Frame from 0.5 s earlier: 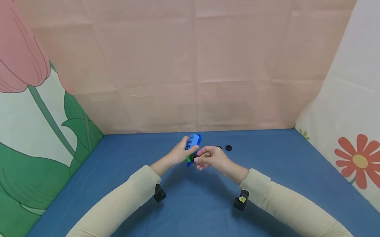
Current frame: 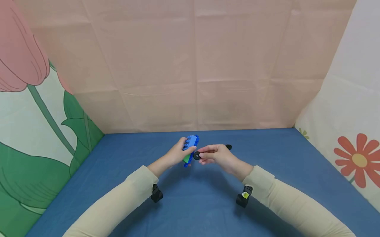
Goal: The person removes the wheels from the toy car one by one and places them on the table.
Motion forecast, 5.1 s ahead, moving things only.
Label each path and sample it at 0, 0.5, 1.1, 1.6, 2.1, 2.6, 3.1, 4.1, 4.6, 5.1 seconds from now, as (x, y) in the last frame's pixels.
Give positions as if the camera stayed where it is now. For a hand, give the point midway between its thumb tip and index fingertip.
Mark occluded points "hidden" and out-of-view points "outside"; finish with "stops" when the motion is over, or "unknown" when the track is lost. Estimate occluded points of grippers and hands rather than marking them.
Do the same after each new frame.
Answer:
blue and green toy car: (190, 149) (189, 153) (190, 156) (190, 157) (190, 159) (190, 159) (190, 159) (197, 152) (198, 156) (196, 158)
black toy wheel: (197, 155) (204, 150) (218, 142) (230, 138) (238, 143) stops
left hand: (190, 143) (189, 147) (190, 150) (190, 151) (191, 152) (191, 153) (192, 153) (197, 152) (197, 156) (196, 159)
right hand: (196, 154) (203, 148) (219, 141) (230, 136) (239, 141) (239, 143) (240, 142) (218, 135) (199, 146) (197, 151)

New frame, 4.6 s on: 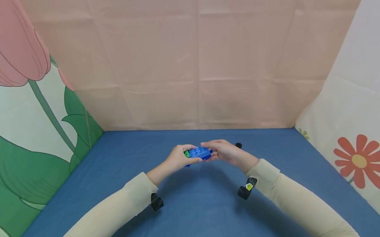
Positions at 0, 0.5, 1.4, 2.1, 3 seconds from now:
blue and green toy car: (198, 154) (196, 156) (197, 145) (189, 140) (185, 144)
left hand: (198, 154) (197, 157) (186, 145) (177, 140) (173, 144)
right hand: (200, 145) (198, 150) (202, 139) (197, 138) (190, 143)

